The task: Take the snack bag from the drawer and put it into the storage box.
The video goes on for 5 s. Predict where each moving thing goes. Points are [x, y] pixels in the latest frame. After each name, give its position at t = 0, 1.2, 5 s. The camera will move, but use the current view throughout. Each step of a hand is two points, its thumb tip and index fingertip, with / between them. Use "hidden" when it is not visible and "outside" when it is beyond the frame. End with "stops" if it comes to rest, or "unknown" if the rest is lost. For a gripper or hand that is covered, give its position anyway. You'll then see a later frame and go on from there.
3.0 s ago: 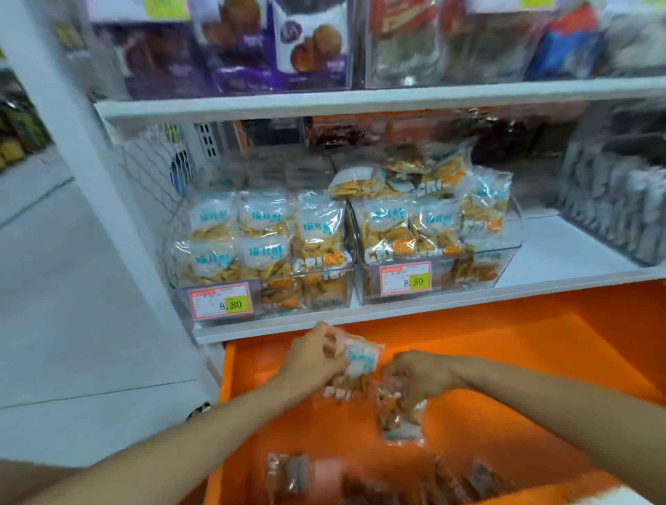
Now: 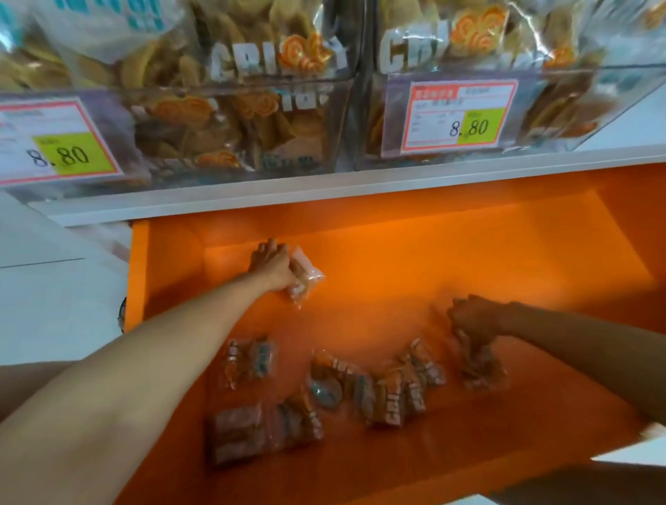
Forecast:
clear snack bag with teal label: [302, 275] outside hidden
left hand: [299, 282]/[289, 244] [148, 0]/outside [297, 408]/[303, 385]

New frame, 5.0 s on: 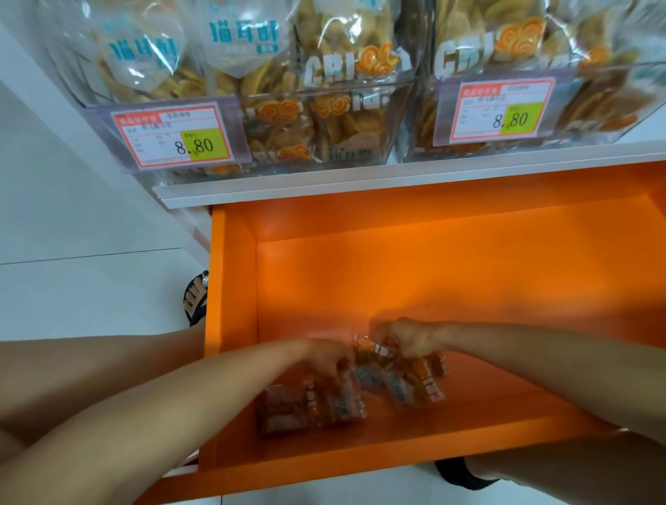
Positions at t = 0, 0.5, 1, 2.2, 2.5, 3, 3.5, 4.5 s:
clear snack bag with teal label: [338, 399] [340, 334] [343, 218] hidden hidden hidden outside outside
bunch of clear snack bags: hidden hidden [507, 222] outside outside outside outside outside

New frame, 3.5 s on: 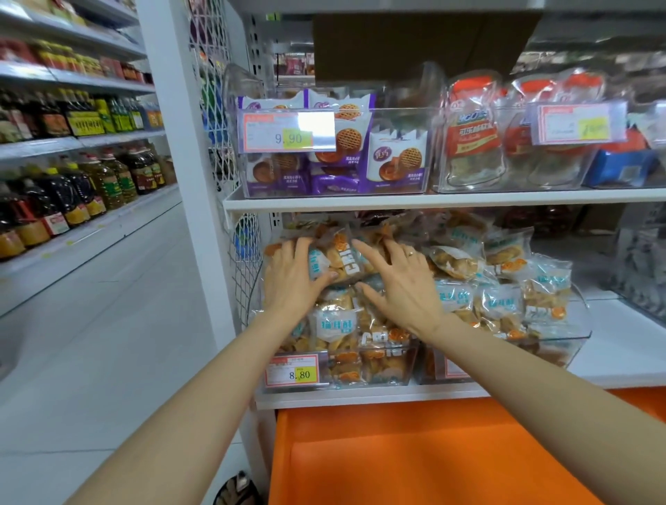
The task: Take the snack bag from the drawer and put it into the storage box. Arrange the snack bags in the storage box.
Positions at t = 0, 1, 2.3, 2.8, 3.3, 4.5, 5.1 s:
clear snack bag with teal label: [283, 253] [276, 256] [273, 268] stops
clear snack bag with teal label: outside outside outside outside [392, 450] [463, 315] [444, 304]
right hand: [359, 280]/[363, 246] [352, 288]/[349, 276] unknown

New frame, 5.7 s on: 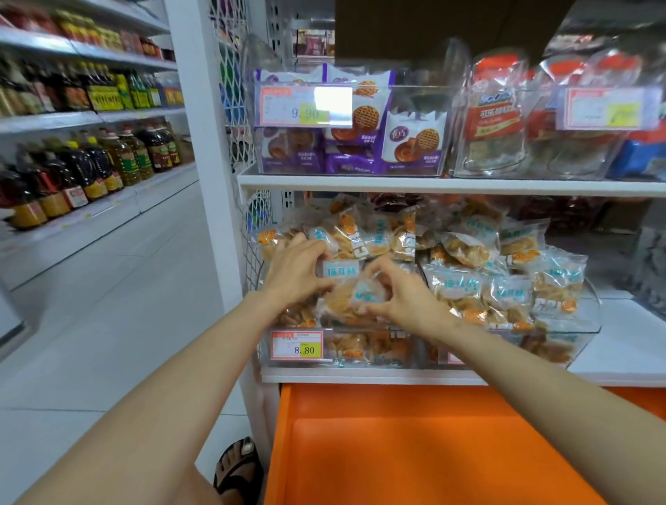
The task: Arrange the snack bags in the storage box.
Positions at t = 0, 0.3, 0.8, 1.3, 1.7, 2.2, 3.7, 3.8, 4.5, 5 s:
bunch of clear snack bags: [343, 234] [343, 234] [343, 234] [343, 234] [343, 234] [355, 242] [329, 279] [333, 265] [339, 277] [342, 270]
clear snack bag with teal label: [352, 300] [341, 314] [344, 324] stops
left hand: [342, 278]/[331, 255] [337, 285]/[329, 259] [332, 314]/[328, 307] [339, 318]/[333, 310] [298, 275]/[295, 259] [305, 310]/[300, 273] [279, 267]/[291, 243] [271, 259]/[279, 238] [288, 289]/[282, 255] [293, 291]/[296, 277]
right hand: [355, 311]/[363, 281] [348, 316]/[341, 296] [347, 314]/[344, 301] [360, 321]/[361, 319] [366, 264]/[367, 260] [357, 232]/[369, 233] [334, 284]/[338, 271] [337, 272]/[344, 268] [351, 314]/[338, 301] [357, 309]/[339, 296]

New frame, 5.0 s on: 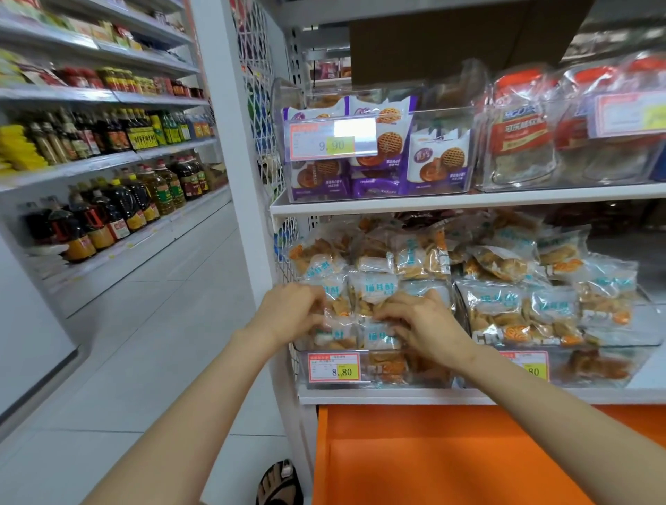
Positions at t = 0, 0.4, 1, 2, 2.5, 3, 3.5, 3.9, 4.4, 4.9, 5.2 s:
clear snack bag with teal label: [315, 260] [315, 260] [315, 260] [315, 260] [315, 260] [315, 260] [310, 239] [323, 294] [340, 270] [315, 291] [348, 268]
left hand: [326, 312]/[328, 298] [331, 318]/[335, 312] [343, 327]/[337, 326] [318, 333]/[324, 309] [321, 327]/[319, 311] [331, 319]/[332, 308] [329, 336]/[345, 316] [277, 311]/[291, 309] [324, 339]/[334, 318] [322, 337]/[344, 310] [337, 347]/[356, 319]
right hand: [391, 328]/[372, 315] [396, 323]/[377, 309] [389, 328]/[372, 317] [338, 331]/[344, 317] [340, 330]/[351, 316] [340, 262]/[344, 250] [320, 239]/[340, 238] [341, 275]/[345, 257] [341, 260]/[349, 241] [328, 291]/[314, 268] [367, 256]/[361, 238]

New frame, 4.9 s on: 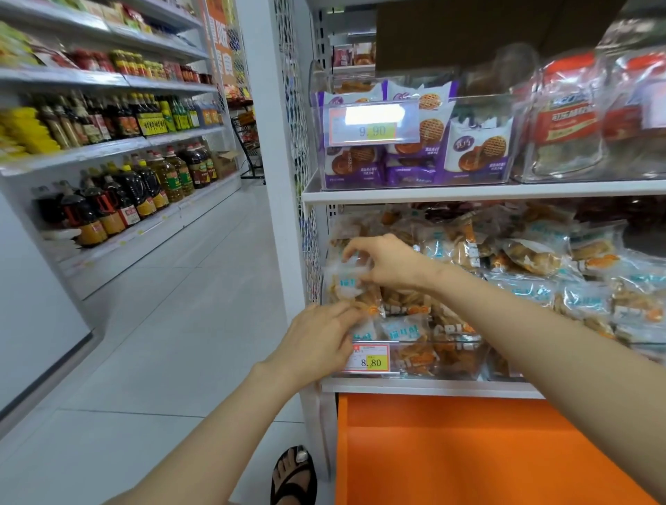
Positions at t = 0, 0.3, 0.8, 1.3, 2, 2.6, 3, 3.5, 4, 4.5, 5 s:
clear snack bag with teal label: [352, 279] [389, 256] [449, 304] [458, 268] [442, 236] [433, 237] [433, 237] [386, 246] [443, 246] [439, 241] [445, 246]
clear snack bag with teal label: [355, 285] [355, 285] [355, 285] [355, 285] [355, 285] [355, 285] [355, 285] [355, 285] [355, 285] [354, 276] [368, 273]
left hand: [351, 325]/[373, 299] [364, 336]/[383, 309] [355, 282]/[350, 263] [378, 291]/[371, 270] [359, 300]/[357, 279] [349, 303]/[352, 286] [352, 326]/[357, 306] [352, 298]/[360, 288] [356, 307]/[357, 303] [353, 283]/[348, 281] [365, 278]/[356, 253]
right hand: [356, 280]/[342, 257] [398, 245]/[392, 228] [454, 292]/[437, 278] [473, 253]/[472, 245] [441, 268]/[434, 245] [420, 278]/[399, 267] [349, 294]/[352, 264] [384, 248]/[393, 223] [436, 239]/[459, 215] [385, 235]/[403, 231] [371, 282]/[381, 267]

